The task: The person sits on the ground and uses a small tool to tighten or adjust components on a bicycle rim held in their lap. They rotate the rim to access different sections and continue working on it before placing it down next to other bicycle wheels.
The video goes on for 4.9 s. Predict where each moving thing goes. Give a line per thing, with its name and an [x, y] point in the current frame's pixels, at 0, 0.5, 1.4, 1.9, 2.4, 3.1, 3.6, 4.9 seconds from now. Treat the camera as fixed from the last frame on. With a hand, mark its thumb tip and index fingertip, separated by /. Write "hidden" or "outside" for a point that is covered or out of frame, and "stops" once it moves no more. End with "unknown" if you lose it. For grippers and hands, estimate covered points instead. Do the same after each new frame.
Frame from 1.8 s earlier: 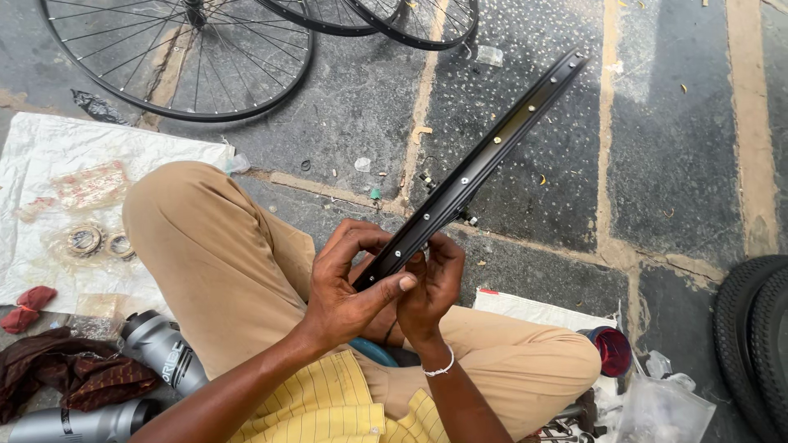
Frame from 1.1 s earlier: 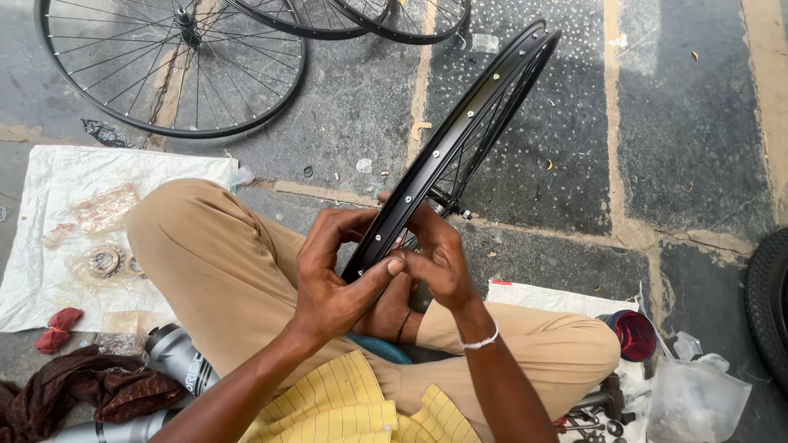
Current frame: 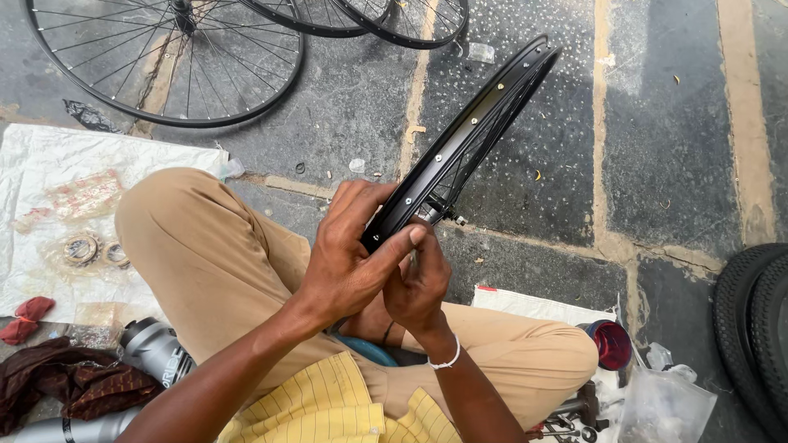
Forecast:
black spoked bicycle wheel: [453, 166] [444, 176] [443, 171] [446, 181] [447, 181] [457, 187] [456, 180] [454, 176]
left hand: [419, 236]/[403, 194] [393, 277]/[377, 235] [389, 276]/[374, 227] [397, 270]/[382, 228] [392, 286]/[375, 246] [404, 293]/[378, 262] [404, 288]/[378, 239] [425, 265]/[398, 206]
right hand: [388, 249]/[402, 228] [402, 268]/[400, 226] [390, 247]/[398, 230] [396, 256]/[407, 231] [389, 254]/[385, 224] [409, 278]/[394, 236] [386, 266]/[398, 234] [424, 265]/[432, 252]

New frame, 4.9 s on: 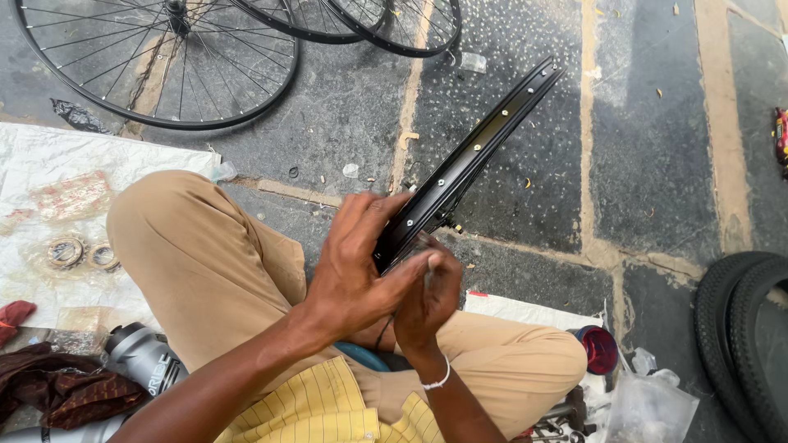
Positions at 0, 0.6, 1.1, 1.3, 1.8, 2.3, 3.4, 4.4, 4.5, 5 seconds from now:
small metal spoke wrench: hidden hidden hidden hidden [402, 276] hidden [406, 241] hidden hidden hidden
left hand: [428, 263]/[403, 203] [400, 293]/[379, 259] [401, 294]/[398, 241] [406, 293]/[390, 252] [403, 290]/[379, 245] [417, 268]/[407, 222] [397, 252]/[378, 211] [434, 245]/[407, 181] [445, 228]/[425, 196] [404, 285]/[391, 239]
right hand: [425, 264]/[433, 251] [387, 289]/[382, 251] [391, 281]/[404, 262] [410, 279]/[401, 238] [372, 271]/[398, 249] [420, 262]/[428, 246] [392, 234]/[394, 206] [404, 247]/[413, 222] [415, 248]/[425, 218] [371, 286]/[385, 267]

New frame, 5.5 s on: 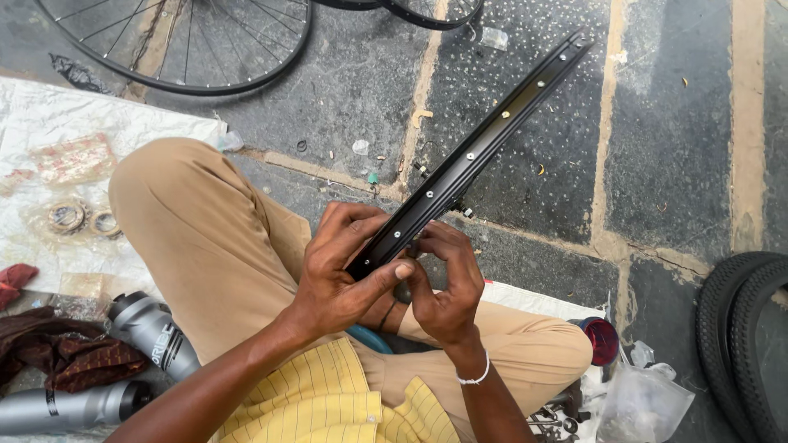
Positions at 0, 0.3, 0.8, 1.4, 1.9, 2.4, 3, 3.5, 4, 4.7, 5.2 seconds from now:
black spoked bicycle wheel: [463, 166] [467, 176] [480, 176] [483, 176] [479, 177] stops
left hand: [410, 274]/[400, 225] [408, 278]/[393, 221] [414, 287]/[405, 236] [409, 287]/[403, 225] [420, 271]/[420, 218] [418, 277]/[407, 230] [412, 280]/[396, 236] [413, 286]/[413, 225] [417, 280]/[390, 241] [418, 263]/[403, 208] [410, 282]/[400, 234]
right hand: [405, 264]/[422, 247] [414, 248]/[424, 223] [425, 277]/[398, 238] [405, 277]/[432, 240] [404, 259]/[425, 238] [416, 254]/[425, 232] [412, 262]/[398, 221] [385, 273]/[415, 250] [408, 248]/[399, 214] [418, 262]/[427, 249] [425, 245]/[427, 228]

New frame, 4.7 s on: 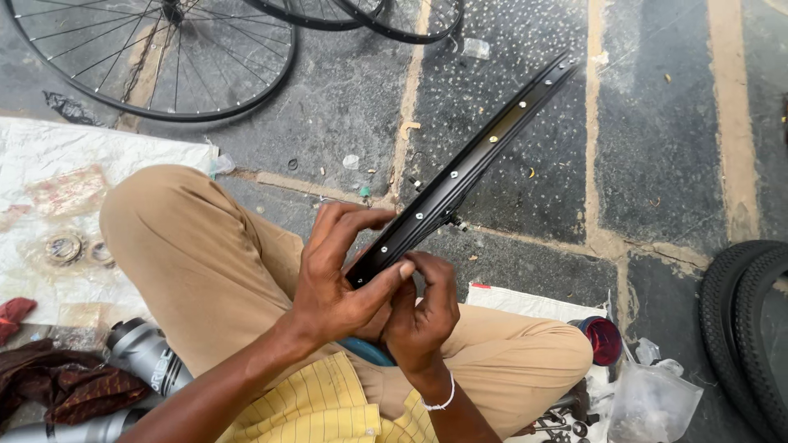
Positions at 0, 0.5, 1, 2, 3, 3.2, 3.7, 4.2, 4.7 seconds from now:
left hand: [405, 268]/[387, 214] [399, 287]/[387, 240] [402, 296]/[383, 251] [393, 280]/[370, 229] [397, 287]/[389, 227] [414, 275]/[400, 216] [409, 288]/[385, 238] [404, 292]/[383, 256] [390, 276]/[374, 234]
right hand: [407, 266]/[415, 253] [413, 249]/[415, 232] [408, 283]/[397, 237] [399, 268]/[397, 220] [389, 284]/[404, 254] [412, 267]/[416, 241] [408, 275]/[413, 235] [412, 279]/[385, 254] [396, 253]/[400, 233]

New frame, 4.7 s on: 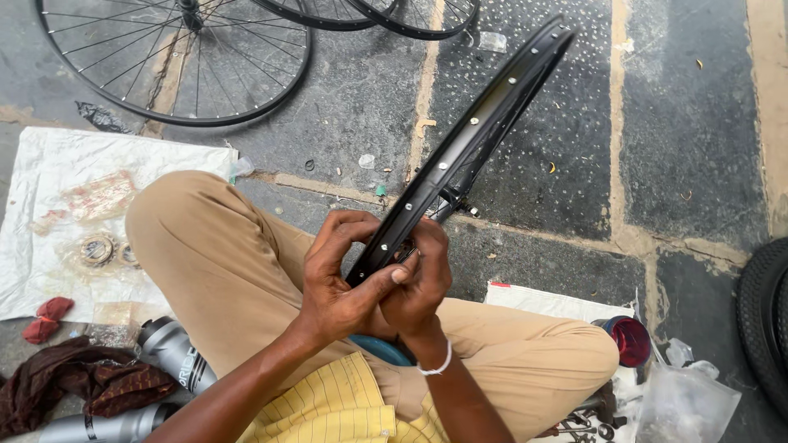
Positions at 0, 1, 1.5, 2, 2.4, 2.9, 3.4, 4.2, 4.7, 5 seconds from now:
black spoked bicycle wheel: [458, 160] [454, 177] [459, 178] [465, 162] [456, 172] [465, 169] [474, 171] [473, 178] [481, 189] [473, 178]
small metal spoke wrench: [404, 252] hidden hidden [446, 214] [431, 232] [411, 258] hidden hidden hidden hidden
left hand: [398, 271]/[382, 228] [398, 288]/[379, 249] [402, 286]/[383, 238] [418, 251]/[404, 202] [406, 275]/[385, 225] [408, 272]/[394, 212] [447, 244]/[431, 200] [415, 291]/[399, 238] [421, 300]/[408, 248] [421, 268]/[407, 207]
right hand: [404, 248]/[408, 227] [417, 256]/[421, 216] [408, 227]/[424, 217] [437, 234]/[449, 214] [404, 263]/[392, 213] [385, 259]/[410, 237] [407, 258]/[420, 237] [411, 274]/[405, 230] [416, 256]/[422, 228] [416, 261]/[420, 240]

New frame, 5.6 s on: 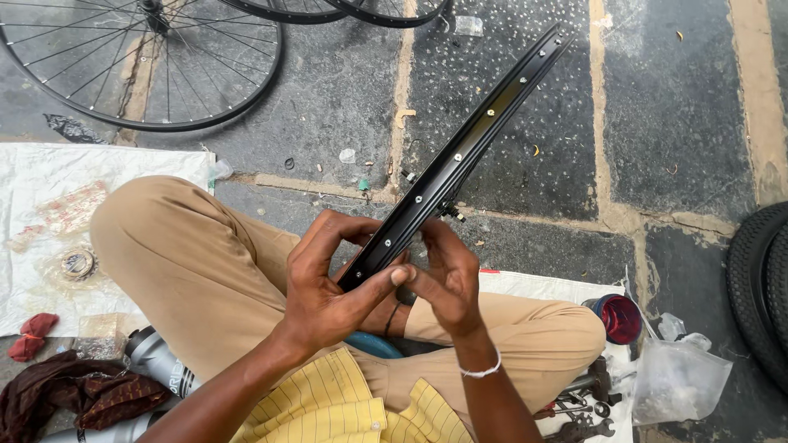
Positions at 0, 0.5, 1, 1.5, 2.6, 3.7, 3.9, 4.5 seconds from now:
left hand: [399, 273]/[379, 229] [391, 264]/[368, 224] [393, 267]/[375, 218] [423, 243]/[406, 196] [403, 251]/[389, 202] [404, 258]/[382, 221] [407, 263]/[390, 218] [451, 214]/[427, 182]
right hand: [404, 266]/[409, 217] [396, 267]/[394, 220] [380, 234]/[398, 221] [422, 231]/[438, 207] [393, 241]/[403, 221] [411, 257]/[395, 202] [396, 234]/[407, 208] [433, 218]/[421, 205]

